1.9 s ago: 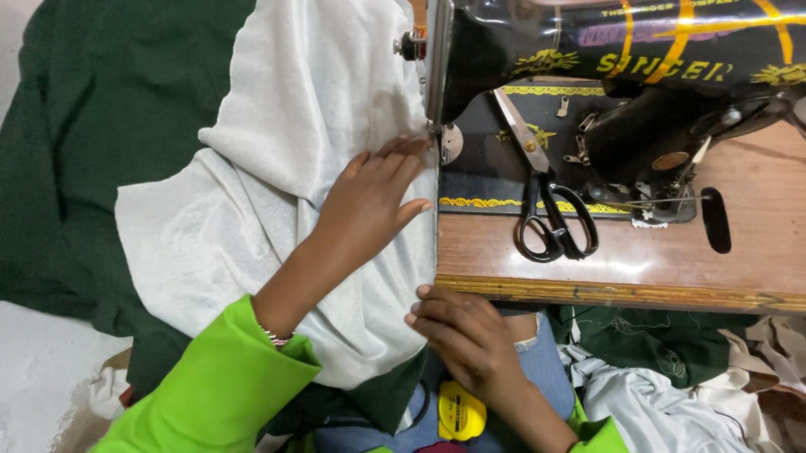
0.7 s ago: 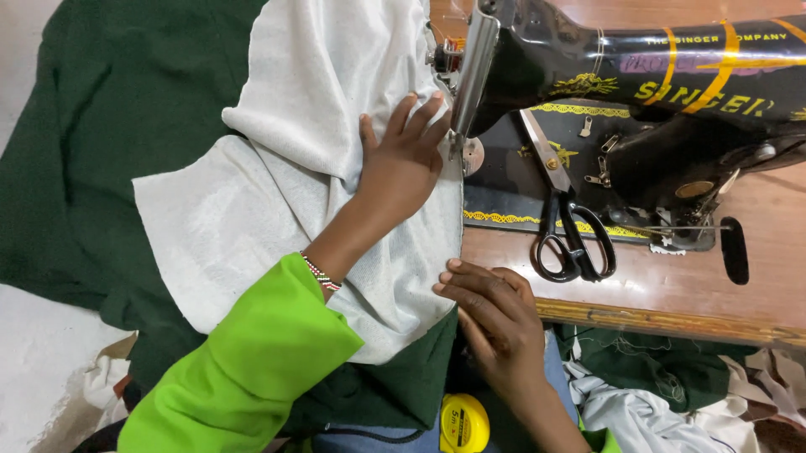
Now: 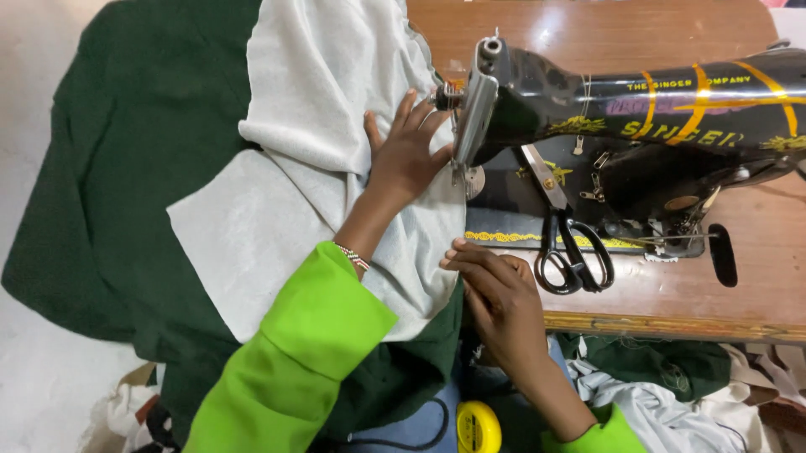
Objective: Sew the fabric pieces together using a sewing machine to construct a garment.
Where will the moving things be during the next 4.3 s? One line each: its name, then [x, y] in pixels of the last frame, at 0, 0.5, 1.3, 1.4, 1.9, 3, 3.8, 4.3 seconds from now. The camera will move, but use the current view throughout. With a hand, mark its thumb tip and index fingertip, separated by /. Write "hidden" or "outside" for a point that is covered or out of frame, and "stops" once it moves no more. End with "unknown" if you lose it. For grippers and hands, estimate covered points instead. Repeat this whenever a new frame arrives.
white fabric piece: [327, 182] [335, 173] [332, 170] [333, 169] [333, 164] [352, 159] [336, 236] [316, 267]
dark green garment: [132, 195] [149, 197] [152, 204] [153, 203] [150, 209] [175, 292] [129, 263] [104, 275]
left hand: [452, 147]/[449, 118] [464, 144]/[449, 103] [447, 137]/[458, 106] [453, 127]/[458, 101] [456, 117]/[454, 86] [355, 278]/[365, 237] [370, 438]/[360, 397] outside
right hand: [463, 277]/[443, 269] [465, 268]/[452, 260] [467, 255]/[456, 244] [469, 253]/[457, 243] [480, 246]/[465, 232] [470, 382]/[469, 383] [446, 432]/[433, 414] [469, 448]/[450, 441]

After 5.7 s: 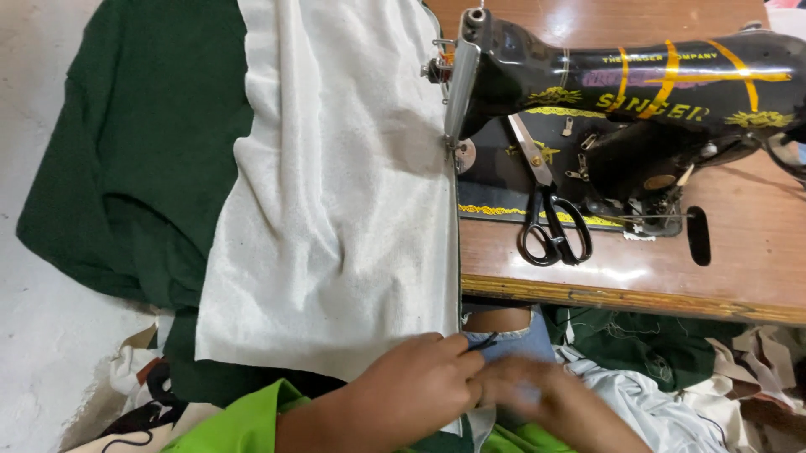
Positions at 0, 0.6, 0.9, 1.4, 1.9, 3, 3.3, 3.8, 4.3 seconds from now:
white fabric piece: [346, 189] [331, 186] [329, 179] [331, 175] [339, 180] [330, 152] [328, 141] [329, 131] [330, 120]
dark green garment: [145, 170] [155, 162] [158, 155] [160, 155] [169, 164] [162, 159] [161, 160] [165, 168] [165, 173]
left hand: [456, 390]/[455, 400] [440, 221]/[439, 168] [425, 204]/[414, 160] [439, 130]/[440, 100] [451, 125]/[442, 120] [443, 79]/[429, 81] [442, 69]/[427, 71] [443, 54]/[427, 54] [437, 41]/[422, 40]
right hand: [482, 386]/[478, 382] [450, 367]/[428, 350] [450, 361]/[431, 354] [440, 338]/[426, 330] [443, 335]/[430, 331] [450, 283]/[435, 281] [448, 267]/[436, 267] [453, 250]/[443, 247] [460, 230]/[450, 225]

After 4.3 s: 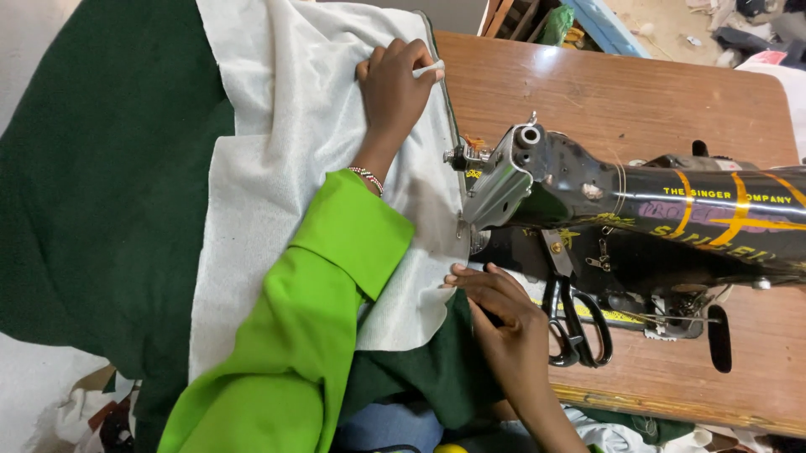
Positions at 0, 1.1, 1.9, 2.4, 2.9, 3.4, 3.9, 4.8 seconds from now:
white fabric piece: [321, 157] [338, 169] [304, 170] [295, 168] [309, 152] [326, 141] [334, 135] [333, 111]
dark green garment: [126, 214] [124, 203] [53, 262] [104, 315] [115, 277] [141, 250] [149, 232] [148, 223]
left hand: [440, 75]/[424, 74] [209, 270]/[163, 242] [263, 169]/[267, 131] [443, 325]/[458, 298] [446, 318]/[462, 289] [461, 310]/[478, 281] [468, 289]/[484, 262] [475, 254]/[483, 237]
right hand: [459, 294]/[447, 287] [465, 268]/[454, 258] [476, 316]/[466, 314] [451, 394]/[451, 384] [441, 381]/[438, 374] [487, 366]/[479, 353] [733, 272]/[737, 284] [745, 271]/[714, 278]

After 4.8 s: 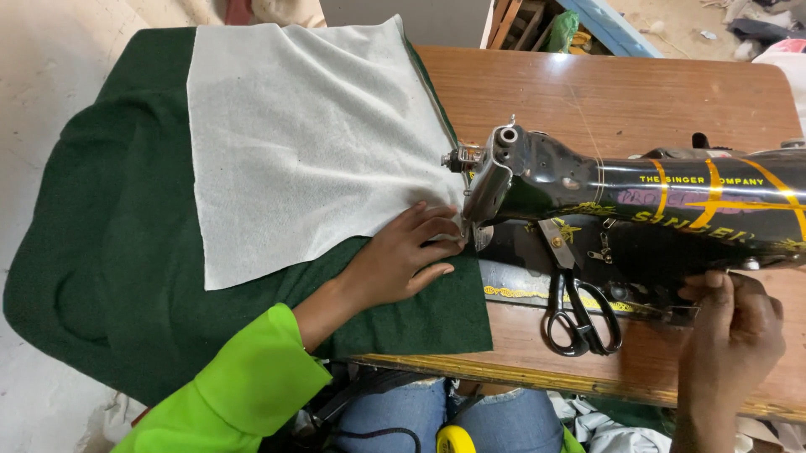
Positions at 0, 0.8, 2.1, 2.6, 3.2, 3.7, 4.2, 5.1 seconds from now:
white fabric piece: [317, 145] [317, 143] [291, 135] [255, 146] [229, 183] [233, 198] [241, 251] [197, 222]
dark green garment: [157, 252] [157, 250] [134, 257] [138, 273] [82, 321] [70, 336] [46, 326] [50, 251]
black-handled scissors: [567, 272] [567, 272] [567, 272] [564, 281] [438, 382] [569, 341] [587, 273] [587, 273]
black cord: [402, 432] [402, 432] [402, 432] [402, 432] [402, 432] [402, 432] [402, 432] outside
left hand: [455, 268]/[461, 251] [459, 270]/[460, 258] [438, 237]/[445, 193] [360, 234]/[369, 200] [347, 314]/[355, 288] [338, 318]/[355, 296] [318, 389]/[322, 392] outside/[386, 430]
right hand: [722, 277]/[694, 284] [761, 283]/[733, 293] [481, 344]/[473, 327] [563, 329]/[575, 311] [455, 427]/[442, 433] [579, 414]/[591, 378] [413, 433]/[427, 414] outside

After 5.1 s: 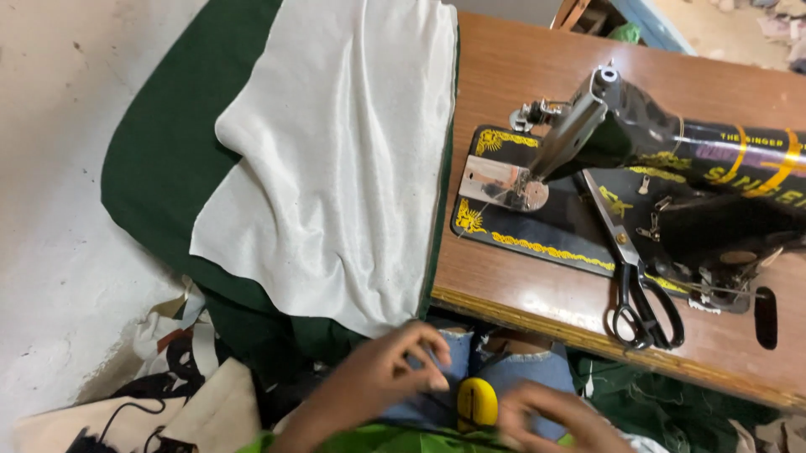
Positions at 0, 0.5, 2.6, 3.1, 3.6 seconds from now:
black cord: [447, 405] hidden [403, 402] [459, 414] [458, 362]
left hand: [444, 371]/[442, 354] [401, 102]/[381, 79] [26, 385]/[67, 361] [104, 321]/[148, 302] [333, 142]/[296, 115]

